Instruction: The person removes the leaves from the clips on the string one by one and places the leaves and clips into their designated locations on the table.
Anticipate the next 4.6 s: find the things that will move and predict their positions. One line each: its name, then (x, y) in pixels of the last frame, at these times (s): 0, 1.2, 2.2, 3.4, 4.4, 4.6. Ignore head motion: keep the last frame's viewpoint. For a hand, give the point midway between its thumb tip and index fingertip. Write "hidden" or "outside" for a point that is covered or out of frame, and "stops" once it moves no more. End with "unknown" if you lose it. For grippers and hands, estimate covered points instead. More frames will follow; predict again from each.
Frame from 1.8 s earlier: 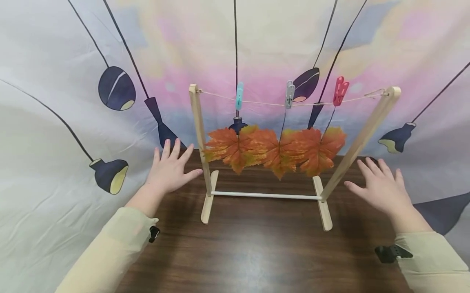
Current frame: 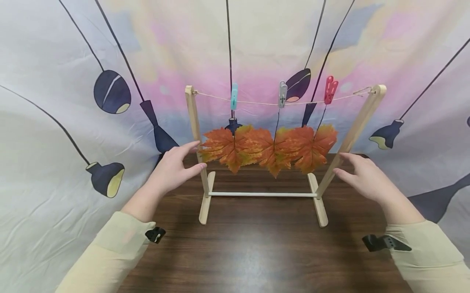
left hand: (197, 153) (212, 148) (221, 138) (227, 130) (230, 125) (229, 124)
right hand: (332, 162) (307, 160) (291, 151) (268, 141) (254, 129) (251, 126)

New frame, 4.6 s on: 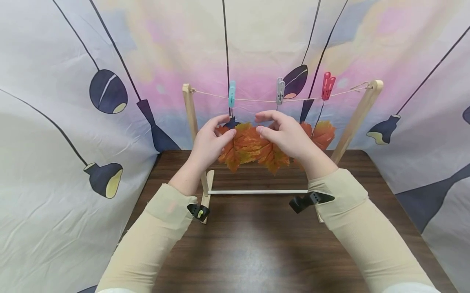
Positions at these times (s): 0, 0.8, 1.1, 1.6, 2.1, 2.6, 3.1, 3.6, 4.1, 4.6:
orange maple leaf: (234, 147) (234, 147) (234, 147) (234, 147) (235, 152) (231, 153) stops
turquoise clothespin: (231, 94) (231, 94) (231, 94) (231, 94) (231, 96) (231, 98) (231, 97) (233, 97) (236, 88) (239, 87)
right hand: (250, 123) (237, 97) (235, 92) (230, 83) (226, 80) (225, 82) (223, 84) (228, 85) (233, 78) (237, 78)

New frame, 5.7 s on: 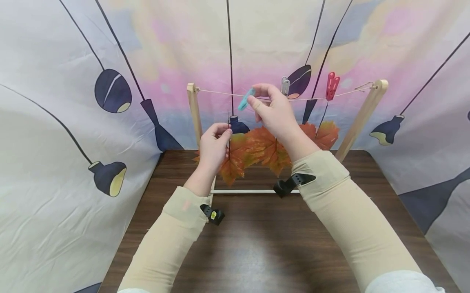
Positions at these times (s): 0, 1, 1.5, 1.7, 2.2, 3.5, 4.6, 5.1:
orange maple leaf: (231, 160) (229, 166) (230, 169) (229, 169) (227, 172) (226, 183) (223, 196) (219, 200)
turquoise clothespin: (246, 100) (251, 109) (257, 116) (258, 118) (264, 123) (280, 141) (291, 158) (299, 162)
left hand: (225, 127) (223, 132) (222, 135) (222, 135) (220, 141) (217, 154) (215, 166) (213, 170)
right hand: (244, 92) (249, 106) (255, 113) (257, 114) (263, 120) (279, 138) (291, 155) (300, 161)

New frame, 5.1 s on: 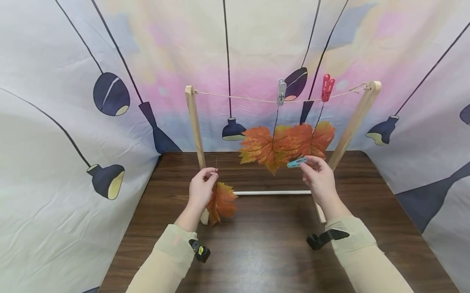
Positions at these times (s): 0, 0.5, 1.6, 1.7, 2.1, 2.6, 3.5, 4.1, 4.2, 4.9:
orange maple leaf: (218, 201) (211, 208) (204, 215) (203, 215) (201, 215) (199, 209) (191, 214) stops
turquoise clothespin: (297, 163) (310, 164) (316, 175) (316, 176) (313, 180) (306, 186) (301, 196) (298, 201) (297, 203) (296, 206)
left hand: (211, 172) (205, 176) (211, 187) (210, 187) (209, 188) (211, 190) (212, 200) (215, 205) (216, 205) (216, 209)
right hand: (298, 161) (312, 162) (318, 174) (318, 175) (313, 179) (306, 185) (301, 195) (297, 201) (296, 203) (296, 207)

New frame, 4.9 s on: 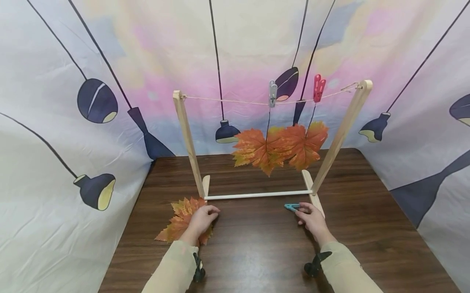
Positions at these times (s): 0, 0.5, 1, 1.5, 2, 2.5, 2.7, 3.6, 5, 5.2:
left hand: (212, 214) (212, 215) (212, 214) (211, 211) (210, 209) (212, 204) (213, 203) (217, 191) (221, 175) (221, 172)
right hand: (292, 208) (292, 213) (292, 213) (293, 212) (293, 212) (293, 210) (293, 206) (296, 192) (305, 176) (305, 174)

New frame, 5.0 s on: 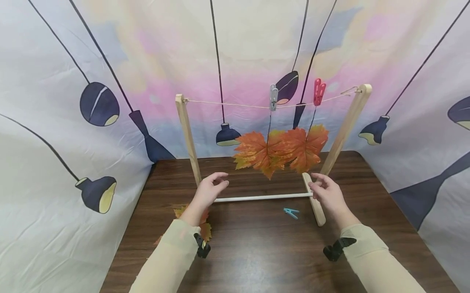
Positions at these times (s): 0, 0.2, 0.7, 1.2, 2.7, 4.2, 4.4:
left hand: (222, 178) (222, 175) (222, 169) (223, 163) (225, 148) (233, 131) (235, 130)
right hand: (305, 179) (306, 176) (306, 172) (306, 168) (309, 156) (306, 143) (307, 140)

